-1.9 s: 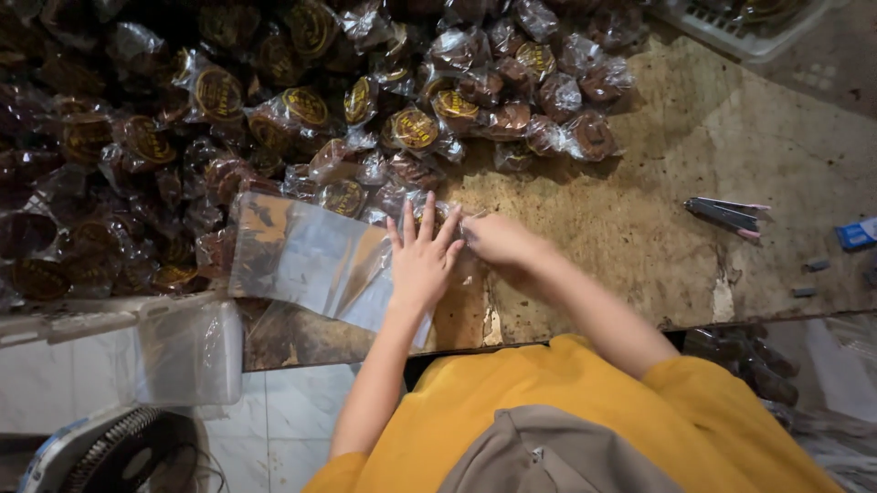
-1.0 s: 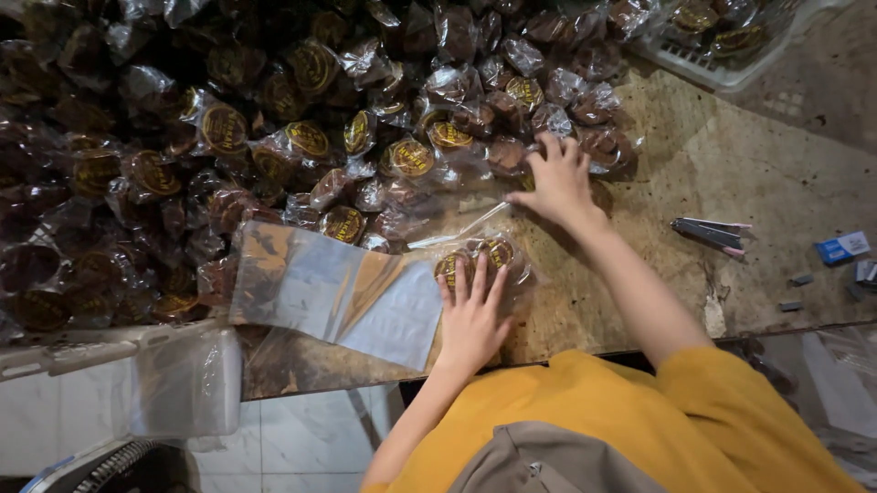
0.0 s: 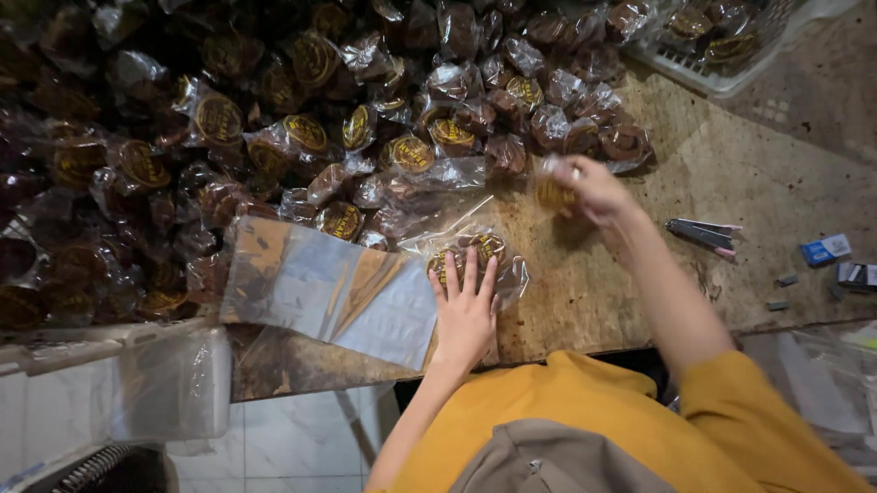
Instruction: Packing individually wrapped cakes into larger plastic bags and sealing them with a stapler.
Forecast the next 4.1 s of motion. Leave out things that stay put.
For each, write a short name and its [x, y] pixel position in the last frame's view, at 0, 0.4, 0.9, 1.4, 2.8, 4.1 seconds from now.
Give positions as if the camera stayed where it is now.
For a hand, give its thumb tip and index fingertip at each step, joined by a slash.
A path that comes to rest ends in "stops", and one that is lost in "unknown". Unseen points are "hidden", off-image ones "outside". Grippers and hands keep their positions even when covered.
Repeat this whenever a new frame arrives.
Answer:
clear plastic bag of cakes: [459, 240] [455, 237] [465, 246] [469, 246] [488, 269] [497, 273]
wrapped brown cake with yellow label: [554, 188] [490, 154] [574, 229] [528, 288] [488, 264] [483, 275]
left hand: [498, 300]/[494, 261] [500, 300]/[494, 261] [511, 298]/[503, 259] [527, 296]/[525, 264] [439, 239]/[434, 217] [450, 237]/[458, 206]
right hand: [548, 171]/[553, 169] [473, 159]/[506, 141] [561, 249]/[558, 222] [506, 287]/[510, 264] [484, 285]/[476, 258] [482, 290]/[475, 262]

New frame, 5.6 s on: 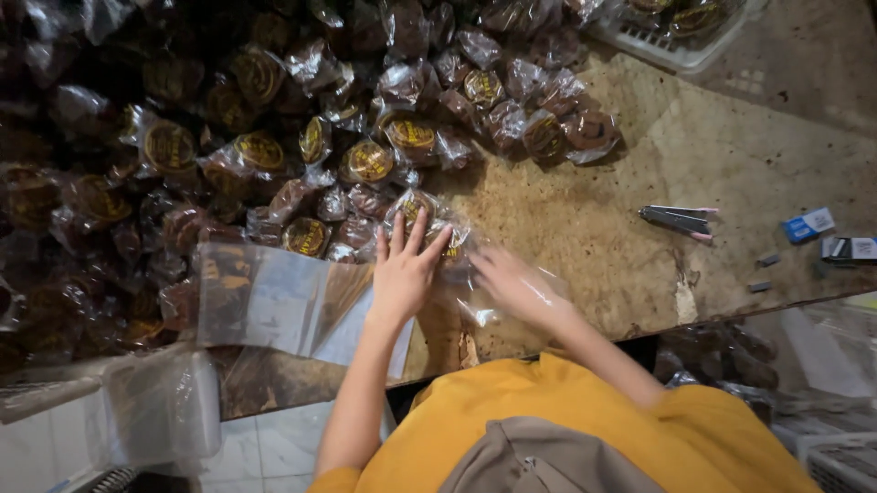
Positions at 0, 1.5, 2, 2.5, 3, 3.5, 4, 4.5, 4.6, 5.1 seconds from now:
clear plastic bag of cakes: [459, 253] [454, 272] [456, 268] [457, 273] [462, 265] [448, 260] [458, 261] [458, 261] [458, 261] [478, 259]
wrapped brown cake with yellow label: [447, 246] [445, 261] [447, 263] [450, 265] [442, 260] [436, 255] [437, 254] [437, 254] [437, 254] [445, 253]
wrapped brown cake with yellow label: [543, 134] [593, 249] [540, 299] [501, 272] [487, 253] [476, 244] [480, 244] [480, 244] [480, 244] [492, 243]
wrapped brown cake with yellow label: [411, 136] [411, 136] [411, 136] [411, 136] [411, 136] [411, 136] [423, 150] [569, 202] [616, 236] [591, 306]
left hand: [438, 260]/[450, 231] [528, 301]/[525, 292] [528, 318]/[539, 295] [533, 337]/[522, 294] [535, 326]/[505, 258] [533, 299]/[495, 246] [412, 165]/[418, 136] [502, 218]/[486, 183] [560, 289]/[552, 253] [538, 294]/[549, 278]
right hand: [488, 287]/[473, 265] [592, 254]/[585, 230] [542, 293]/[541, 282] [508, 286]/[522, 257] [491, 309]/[495, 282] [551, 306]/[526, 257] [456, 186]/[454, 164] [561, 210]/[586, 181] [599, 242]/[632, 213] [602, 295]/[577, 277]

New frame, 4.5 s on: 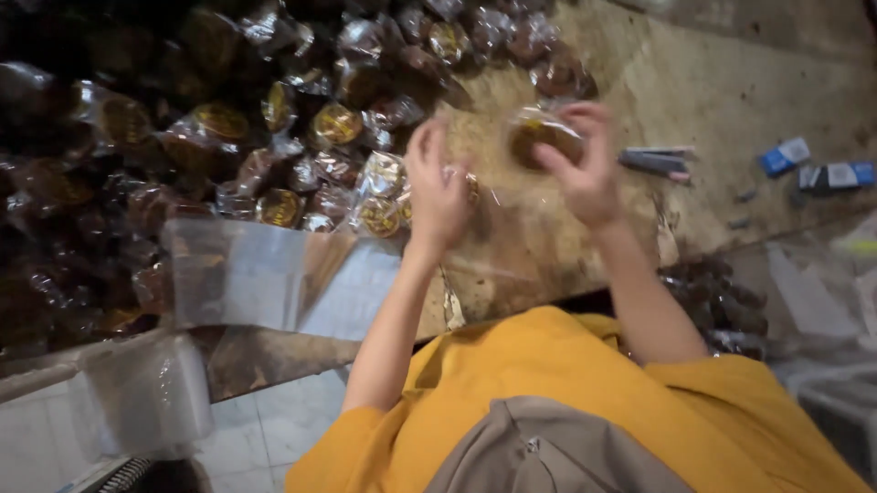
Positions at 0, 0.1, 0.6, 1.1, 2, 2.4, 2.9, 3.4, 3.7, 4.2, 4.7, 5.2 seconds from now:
clear plastic bag of cakes: [432, 205] [432, 205] [455, 204] [440, 206] [433, 219] [431, 218] [431, 214] [429, 216] [425, 210] [428, 214] [440, 226] [468, 229]
wrapped brown cake with yellow label: [416, 210] [416, 210] [424, 209] [421, 212] [417, 215] [421, 217] [419, 214] [416, 219] [414, 215] [413, 215] [428, 217] [460, 226]
wrapped brown cake with yellow label: [463, 188] [463, 188] [470, 191] [463, 194] [460, 209] [461, 209] [460, 207] [454, 206] [450, 198] [450, 202] [463, 202] [492, 203]
wrapped brown cake with yellow label: [544, 140] [596, 174] [578, 251] [535, 236] [468, 255] [465, 252] [446, 246] [434, 247] [433, 242] [428, 246] [450, 248] [492, 248]
left hand: [477, 163]/[459, 129] [542, 233]/[531, 196] [520, 241]/[531, 223] [518, 246]/[532, 223] [504, 295]/[475, 275] [515, 307]/[461, 248] [510, 300]/[446, 244] [514, 300]/[464, 246] [515, 297]/[463, 243] [482, 287]/[446, 250] [408, 243]/[365, 221] [421, 259]/[403, 234]
right hand: [537, 151]/[560, 117] [578, 183]/[609, 148] [586, 241]/[561, 226] [533, 238]/[533, 216] [495, 257]/[496, 240] [497, 272]/[493, 265] [479, 262]/[475, 255] [485, 225]/[487, 220] [482, 230]/[475, 209] [471, 263]/[463, 252] [540, 249]/[515, 231] [566, 217]/[546, 217]

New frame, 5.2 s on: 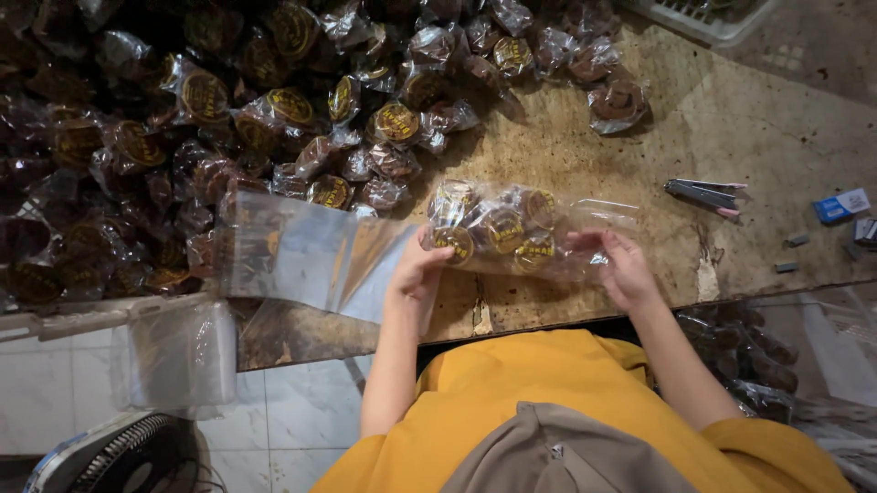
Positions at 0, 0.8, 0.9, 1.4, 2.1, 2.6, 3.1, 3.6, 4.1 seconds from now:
clear plastic bag of cakes: [514, 230] [506, 233] [500, 225] [490, 221] [497, 220] [495, 220] [480, 233] [476, 229] [475, 227]
wrapped brown cake with yellow label: [502, 229] [494, 224] [488, 217] [478, 216] [476, 220] [474, 219] [462, 229] [461, 227] [459, 217]
wrapped brown cake with yellow label: [539, 210] [536, 214] [530, 207] [520, 202] [510, 197] [509, 198] [500, 217] stops
wrapped brown cake with yellow label: [534, 252] [519, 257] [514, 252] [511, 247] hidden hidden [479, 261] [472, 261] [460, 251]
left hand: [462, 254]/[446, 229] [523, 278]/[478, 225] [524, 277]/[476, 222] [593, 311]/[563, 243] [581, 292]/[526, 217] [582, 300]/[529, 228] [562, 314]/[513, 253] [557, 318]/[499, 255] [548, 317]/[495, 255]
right hand: [610, 233]/[588, 231] [556, 272]/[552, 262] [554, 272]/[551, 262] [549, 233]/[542, 224] [544, 261]/[549, 254] [549, 252]/[555, 250] [524, 263]/[516, 257] [518, 286]/[515, 271] [547, 307]/[519, 277]

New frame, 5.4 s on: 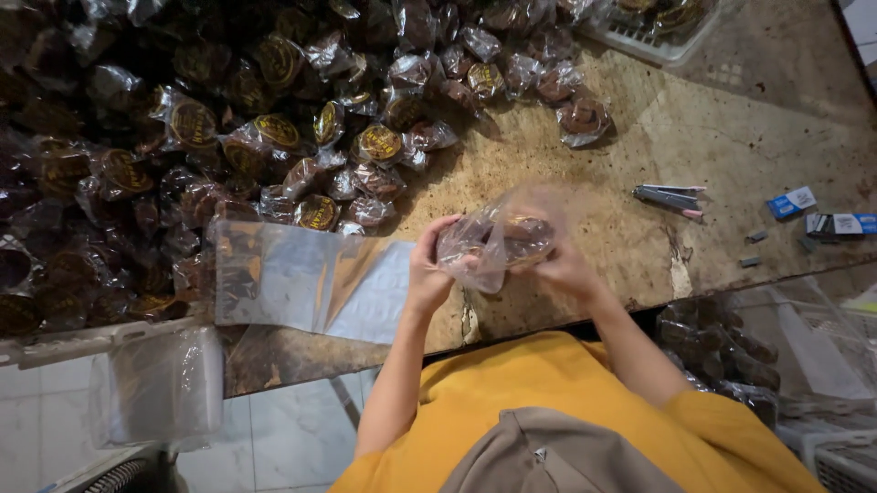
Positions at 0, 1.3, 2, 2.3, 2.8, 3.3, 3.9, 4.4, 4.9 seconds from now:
clear plastic bag of cakes: [500, 240] [472, 214] [480, 232] [483, 218] [490, 221] [481, 250] [481, 245] [497, 257] [504, 261]
metal stapler with pink tips: [670, 199] [670, 199] [670, 199] [670, 199] [670, 199] [670, 199] [670, 199] [670, 198] [523, 294]
left hand: [485, 258]/[459, 216] [477, 201]/[465, 204] [488, 250]/[477, 222] [475, 219]/[473, 210] [487, 233]/[478, 200] [480, 257]/[478, 256] [484, 265]/[473, 241] [493, 280]/[479, 287] [506, 288]/[501, 299]
right hand: [508, 283]/[519, 205] [471, 244]/[482, 195] [492, 222]/[483, 214] [495, 202]/[501, 175] [491, 234]/[487, 195] [503, 251]/[500, 243] [490, 248]/[495, 239] [650, 205]/[662, 183] [514, 294]/[518, 297]

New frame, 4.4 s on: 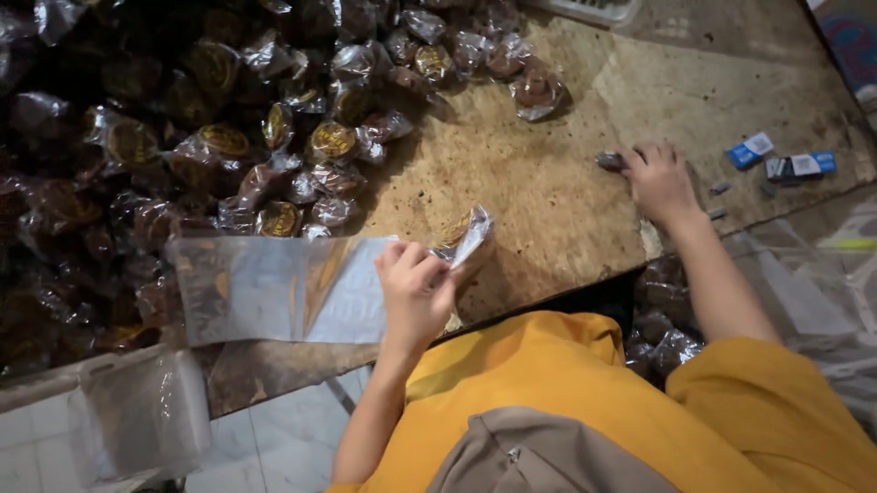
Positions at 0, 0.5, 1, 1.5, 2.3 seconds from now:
clear plastic bag of cakes: [462, 244] [467, 247] [451, 260] [443, 267] [696, 314]
metal stapler with pink tips: [630, 163] [488, 277] [488, 241] [466, 261] [544, 166]
left hand: [460, 267]/[447, 276] [473, 274]/[469, 285] [460, 290]/[453, 295] [467, 312]/[395, 276] [534, 266]/[515, 220]
right hand: [613, 172]/[622, 149] [479, 279]/[486, 281] [474, 252]/[475, 252] [488, 275]/[456, 273] [691, 275]/[679, 254]

